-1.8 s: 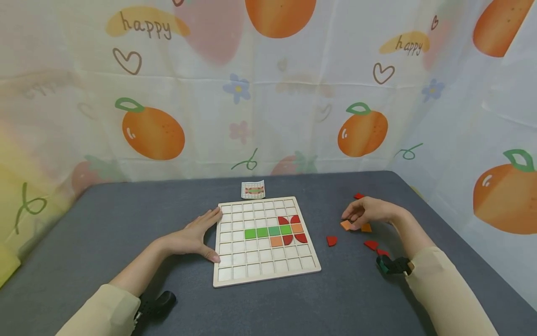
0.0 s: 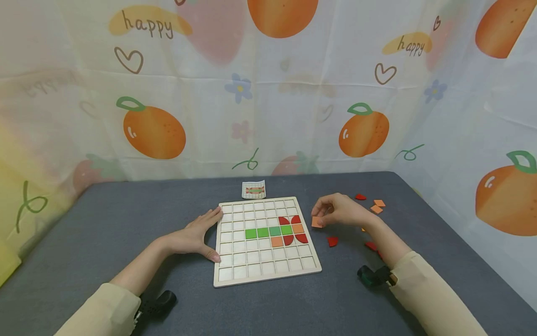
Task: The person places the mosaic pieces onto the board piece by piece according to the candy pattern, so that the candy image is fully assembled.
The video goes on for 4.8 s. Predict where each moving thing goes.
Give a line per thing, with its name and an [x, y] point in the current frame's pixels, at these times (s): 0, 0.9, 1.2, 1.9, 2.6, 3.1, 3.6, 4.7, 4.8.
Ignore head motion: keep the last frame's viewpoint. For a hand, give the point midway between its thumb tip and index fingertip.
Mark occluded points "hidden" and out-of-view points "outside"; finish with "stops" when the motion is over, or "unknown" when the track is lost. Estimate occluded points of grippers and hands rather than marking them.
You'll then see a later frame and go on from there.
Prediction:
orange square tile: [316, 222] [269, 234] [265, 240] stops
right hand: [310, 220] [263, 232] [259, 237] [258, 240] [262, 230] [293, 200] [336, 181] [373, 202] [374, 203]

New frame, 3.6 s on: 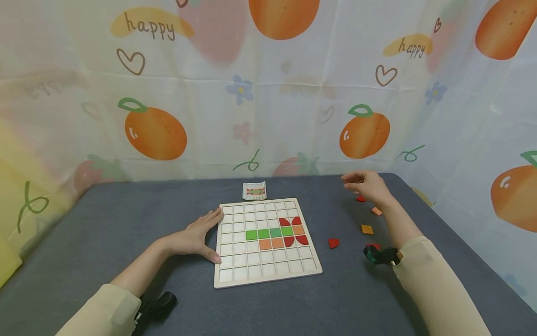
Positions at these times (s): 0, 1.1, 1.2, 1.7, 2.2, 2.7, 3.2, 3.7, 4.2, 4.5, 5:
orange square tile: hidden [380, 204] [380, 204] [383, 204] [369, 190] [344, 188] [315, 193] [288, 203] [275, 217] [273, 220] [274, 223]
right hand: [337, 183] [374, 203] [375, 204] [376, 203] [361, 187] [338, 185] [309, 190] [283, 199] [268, 213] [267, 217] [267, 220]

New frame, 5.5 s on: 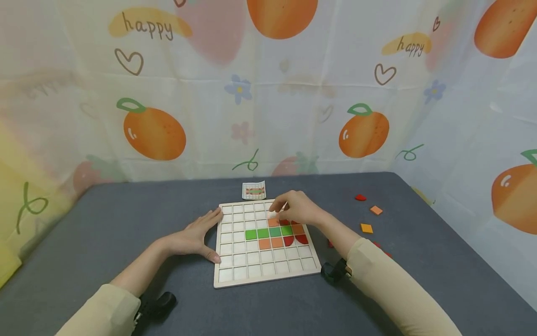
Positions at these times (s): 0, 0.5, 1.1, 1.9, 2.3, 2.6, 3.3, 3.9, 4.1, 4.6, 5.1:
orange square tile: [376, 210] [376, 210] [376, 210] [376, 210] [378, 208] [379, 206] [355, 197] [306, 199] [292, 202] [264, 210] [262, 222]
right hand: [269, 214] [298, 203] [347, 196] [369, 207] [372, 207] [371, 205] [347, 193] [299, 196] [283, 199] [257, 208] [254, 218]

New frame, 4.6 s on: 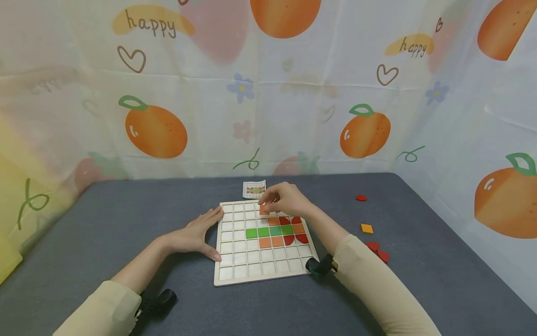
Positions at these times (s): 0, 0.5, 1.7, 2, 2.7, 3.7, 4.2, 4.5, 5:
orange square tile: [264, 209] [262, 221] stops
red quarter-circle tile: [361, 198] [361, 198] [361, 198] [361, 198] [361, 198] [358, 202] [356, 202] [352, 199] [328, 194]
right hand: [257, 207] [255, 217] [261, 210] [278, 197] [338, 183] [350, 199] [348, 201] [345, 200] [320, 192]

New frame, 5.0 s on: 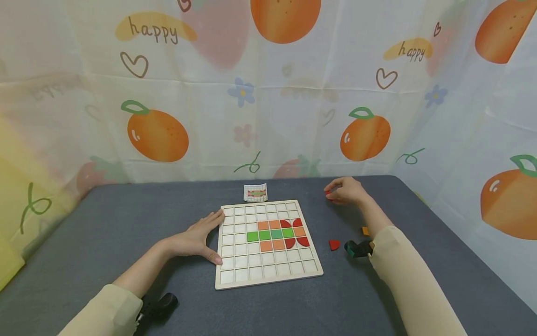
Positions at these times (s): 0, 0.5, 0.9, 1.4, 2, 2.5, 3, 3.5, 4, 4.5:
red quarter-circle tile: [329, 196] [305, 197] [287, 203] [266, 212] [252, 221] [252, 226] stops
right hand: [321, 194] [298, 195] [280, 198] [260, 206] [246, 217] [248, 223] [248, 225] [260, 207] [287, 209] [313, 230]

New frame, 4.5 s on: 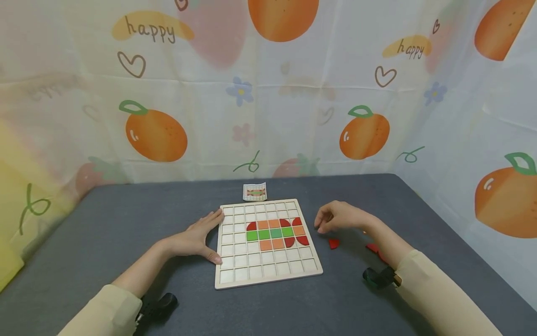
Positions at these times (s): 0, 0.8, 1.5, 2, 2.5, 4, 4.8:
red quarter-circle tile: [334, 244] [334, 243] [330, 241] [318, 229] [291, 226] [253, 245] [253, 246]
right hand: [312, 229] [328, 244] [323, 243] [310, 232] [283, 229] [245, 243] [247, 243]

